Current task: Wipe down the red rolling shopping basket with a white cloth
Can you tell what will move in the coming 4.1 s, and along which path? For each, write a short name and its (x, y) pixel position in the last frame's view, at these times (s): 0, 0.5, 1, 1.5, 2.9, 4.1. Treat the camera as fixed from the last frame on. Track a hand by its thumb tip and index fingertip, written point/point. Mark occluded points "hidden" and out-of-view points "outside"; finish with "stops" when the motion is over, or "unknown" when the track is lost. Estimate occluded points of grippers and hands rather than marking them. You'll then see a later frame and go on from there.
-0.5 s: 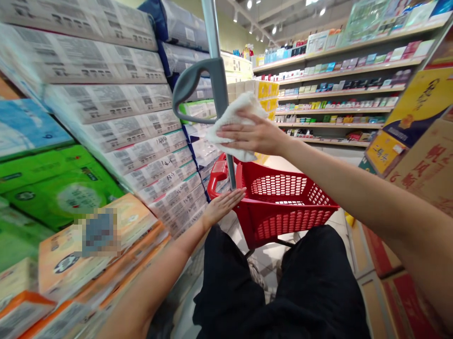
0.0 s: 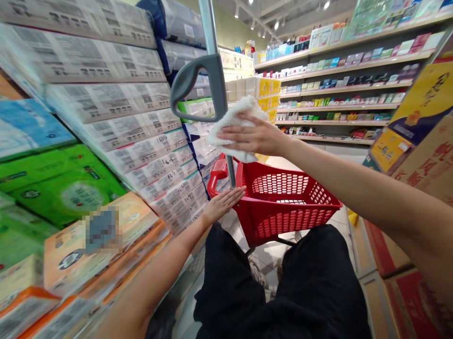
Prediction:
white cloth: (237, 129) (258, 170) (273, 208) (264, 206) (295, 211) (262, 207)
left hand: (227, 200)/(244, 195) (230, 203)/(245, 196) (240, 216)/(248, 197) (243, 218)/(249, 198) (246, 220)/(249, 198) (251, 218)/(250, 201)
right hand: (241, 148)/(222, 152) (257, 181)/(246, 169) (276, 222)/(262, 200) (264, 218)/(251, 199) (295, 223)/(283, 202) (261, 217)/(250, 199)

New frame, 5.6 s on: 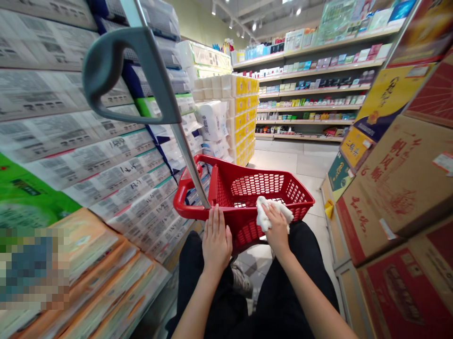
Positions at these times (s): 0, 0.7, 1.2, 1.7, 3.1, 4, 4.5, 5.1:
white cloth: (273, 213) (273, 214) (236, 217) (281, 214) (238, 217) (236, 216) (272, 214) (250, 214)
right hand: (269, 224)/(260, 205) (274, 225)/(262, 207) (233, 228)/(221, 209) (281, 224)/(270, 208) (237, 229)/(225, 209) (233, 228)/(222, 209) (272, 226)/(262, 208) (252, 227)/(239, 209)

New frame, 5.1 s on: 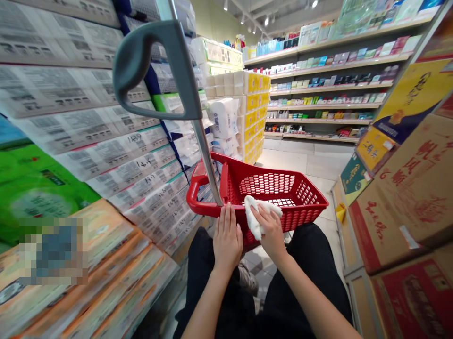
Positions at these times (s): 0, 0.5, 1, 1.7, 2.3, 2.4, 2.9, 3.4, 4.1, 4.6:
white cloth: (261, 214) (266, 213) (271, 214) (252, 215) (265, 214) (250, 215) (290, 215) (250, 215) (281, 215) (261, 215)
right hand: (263, 226)/(251, 208) (265, 226)/(253, 206) (273, 226)/(260, 206) (254, 226)/(242, 207) (263, 225)/(252, 206) (248, 225)/(238, 207) (289, 225)/(277, 207) (248, 225)/(237, 206) (278, 227)/(268, 206) (266, 229)/(251, 208)

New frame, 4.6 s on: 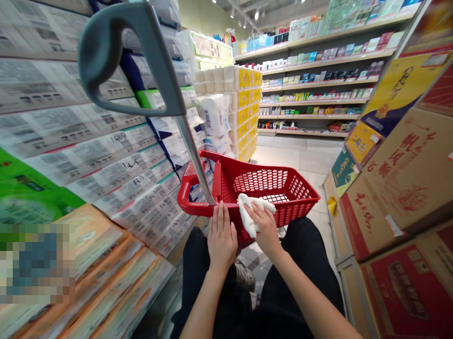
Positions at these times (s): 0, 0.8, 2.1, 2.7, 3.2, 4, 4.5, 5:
white cloth: (255, 212) (244, 213) (282, 212) (259, 212) (266, 212) (284, 211) (259, 212) (272, 211)
right hand: (259, 225)/(244, 206) (243, 225)/(230, 206) (281, 223)/(271, 204) (261, 223)/(249, 205) (262, 222)/(253, 203) (280, 219)/(273, 201) (260, 224)/(248, 205) (267, 223)/(259, 203)

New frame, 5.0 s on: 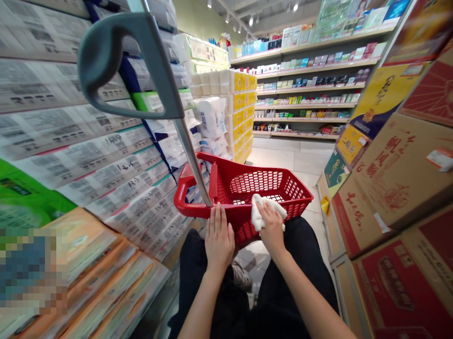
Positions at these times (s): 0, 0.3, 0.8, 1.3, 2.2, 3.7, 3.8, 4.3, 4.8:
white cloth: (268, 211) (239, 214) (279, 211) (238, 214) (238, 214) (276, 211) (260, 212) (264, 212) (254, 213)
right hand: (263, 223)/(255, 204) (238, 228)/(226, 208) (279, 223)/(269, 204) (236, 225)/(225, 206) (235, 226)/(223, 207) (271, 220)/(264, 203) (256, 222)/(248, 204) (266, 223)/(254, 205) (252, 225)/(243, 205)

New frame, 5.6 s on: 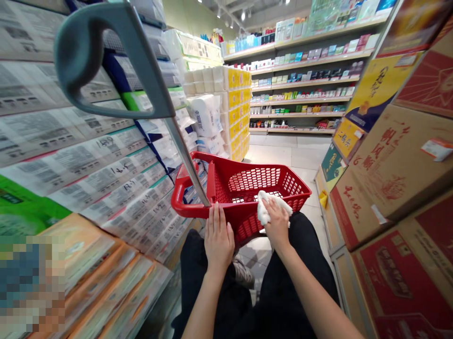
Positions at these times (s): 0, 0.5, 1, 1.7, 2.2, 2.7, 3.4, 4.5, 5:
white cloth: (273, 208) (248, 211) (269, 208) (276, 208) (236, 214) (277, 208) (258, 210) (279, 207) (238, 212)
right hand: (268, 218)/(261, 198) (250, 222)/(238, 204) (265, 220)/(256, 199) (275, 218)/(265, 201) (232, 225)/(222, 207) (276, 218)/(266, 202) (262, 223)/(249, 204) (277, 215)/(268, 200) (233, 222)/(224, 204)

